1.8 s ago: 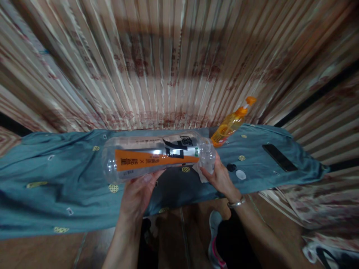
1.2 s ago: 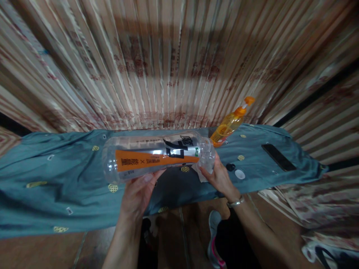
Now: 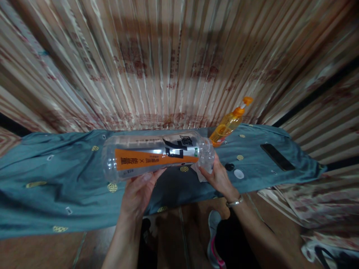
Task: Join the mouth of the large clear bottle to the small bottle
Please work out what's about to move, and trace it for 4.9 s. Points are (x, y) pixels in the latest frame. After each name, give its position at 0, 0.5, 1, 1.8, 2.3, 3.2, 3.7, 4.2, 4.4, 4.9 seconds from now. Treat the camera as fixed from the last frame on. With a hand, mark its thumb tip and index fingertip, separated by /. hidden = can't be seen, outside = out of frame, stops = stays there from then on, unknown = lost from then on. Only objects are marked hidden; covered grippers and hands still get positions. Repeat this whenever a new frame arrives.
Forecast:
left hand: (152, 170)/(147, 159) (152, 170)/(147, 153) (153, 170)/(147, 153) (153, 171)/(149, 154) (153, 170)/(149, 152) (152, 169)/(147, 150) (152, 170)/(144, 147) (153, 170)/(145, 149) (152, 171)/(144, 150) (150, 170)/(146, 153)

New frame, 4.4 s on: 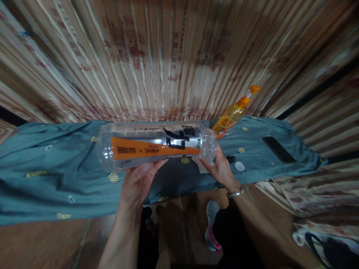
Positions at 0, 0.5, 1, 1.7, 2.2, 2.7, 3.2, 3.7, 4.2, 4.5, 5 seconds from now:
left hand: (152, 161)/(145, 140) (151, 160)/(146, 142) (150, 159)/(146, 149) (149, 159)/(145, 159) (149, 159)/(146, 151) (150, 158)/(144, 145) (149, 158)/(143, 148) (149, 158)/(144, 143) (149, 158)/(141, 139) (149, 158)/(144, 139) (150, 159)/(142, 144)

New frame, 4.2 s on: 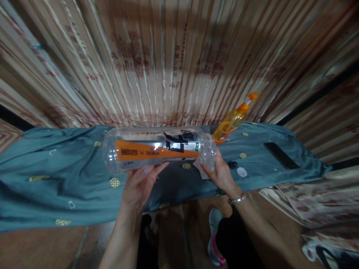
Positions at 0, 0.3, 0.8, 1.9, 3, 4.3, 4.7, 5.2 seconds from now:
left hand: (152, 162)/(144, 144) (152, 162)/(147, 144) (153, 163)/(145, 148) (156, 164)/(147, 142) (156, 163)/(149, 148) (154, 162)/(149, 160) (152, 163)/(147, 165) (152, 164)/(147, 159)

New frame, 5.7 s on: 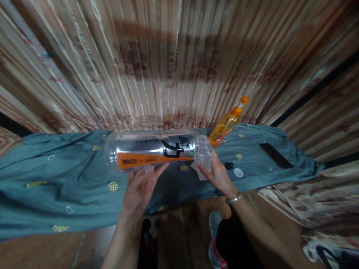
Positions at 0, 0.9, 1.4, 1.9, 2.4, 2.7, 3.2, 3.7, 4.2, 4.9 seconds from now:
left hand: (151, 165)/(145, 162) (152, 164)/(146, 154) (154, 163)/(146, 149) (152, 164)/(146, 158) (153, 164)/(144, 151) (153, 165)/(143, 151) (151, 165)/(146, 161) (151, 165)/(146, 157) (150, 164)/(146, 169) (150, 165)/(144, 157)

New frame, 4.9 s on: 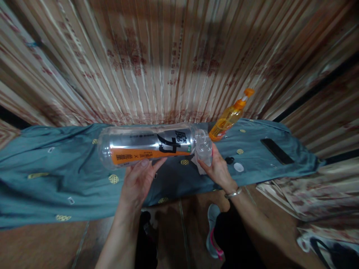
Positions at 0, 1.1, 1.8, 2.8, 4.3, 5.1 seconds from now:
left hand: (149, 157)/(143, 149) (154, 157)/(145, 144) (155, 157)/(149, 155) (156, 157)/(149, 159) (156, 156)/(149, 153) (156, 156)/(147, 148)

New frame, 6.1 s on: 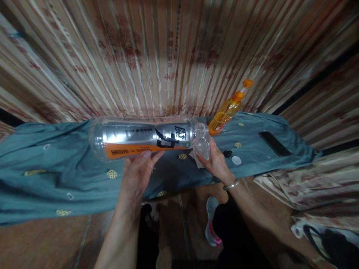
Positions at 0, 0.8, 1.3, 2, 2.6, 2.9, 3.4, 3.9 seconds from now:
left hand: (151, 150)/(143, 142) (151, 149)/(143, 147) (151, 149)/(142, 146) (151, 149)/(142, 147) (151, 149)/(142, 150) (152, 149)/(143, 143) (151, 149)/(142, 150) (152, 148)/(143, 151)

